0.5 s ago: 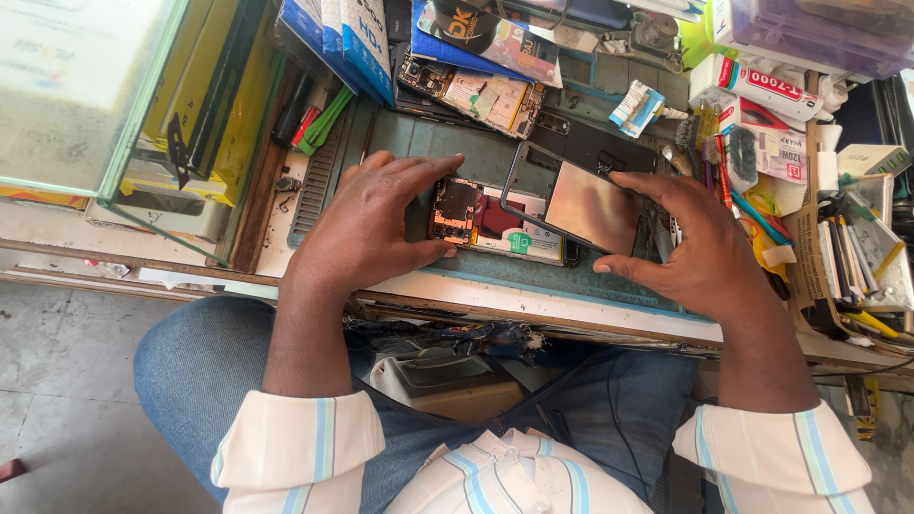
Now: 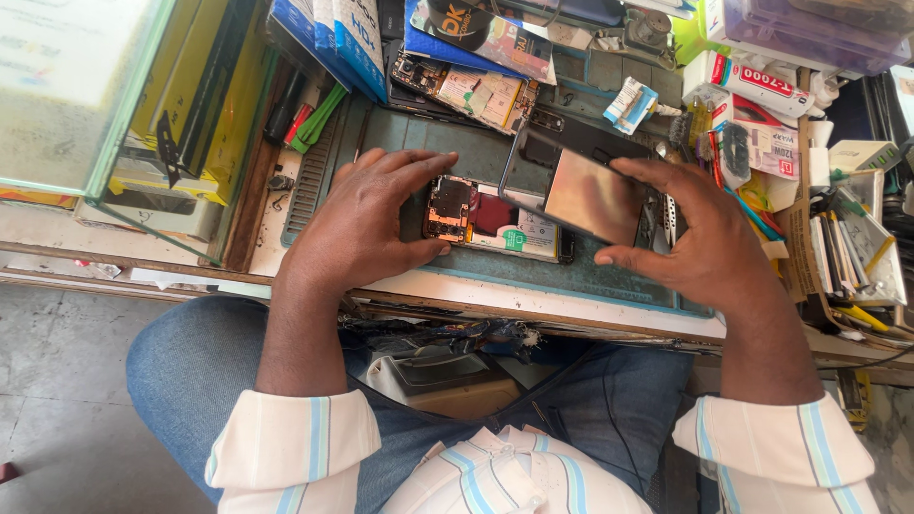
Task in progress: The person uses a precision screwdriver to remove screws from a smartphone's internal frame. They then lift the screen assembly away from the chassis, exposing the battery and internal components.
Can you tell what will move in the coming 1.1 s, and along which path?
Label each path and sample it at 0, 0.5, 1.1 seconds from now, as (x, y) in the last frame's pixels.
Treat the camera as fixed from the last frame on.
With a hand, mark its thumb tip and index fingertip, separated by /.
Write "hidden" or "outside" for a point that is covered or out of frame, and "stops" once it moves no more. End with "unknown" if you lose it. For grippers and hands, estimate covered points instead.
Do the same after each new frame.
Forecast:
phone midframe with shiny metal plate: (586, 193) (564, 206) (542, 201)
left hand: (443, 257)/(451, 151) (451, 251)/(458, 158) (459, 247)/(466, 161)
right hand: (604, 265)/(624, 165) (580, 274)/(598, 187) (553, 268)/(581, 190)

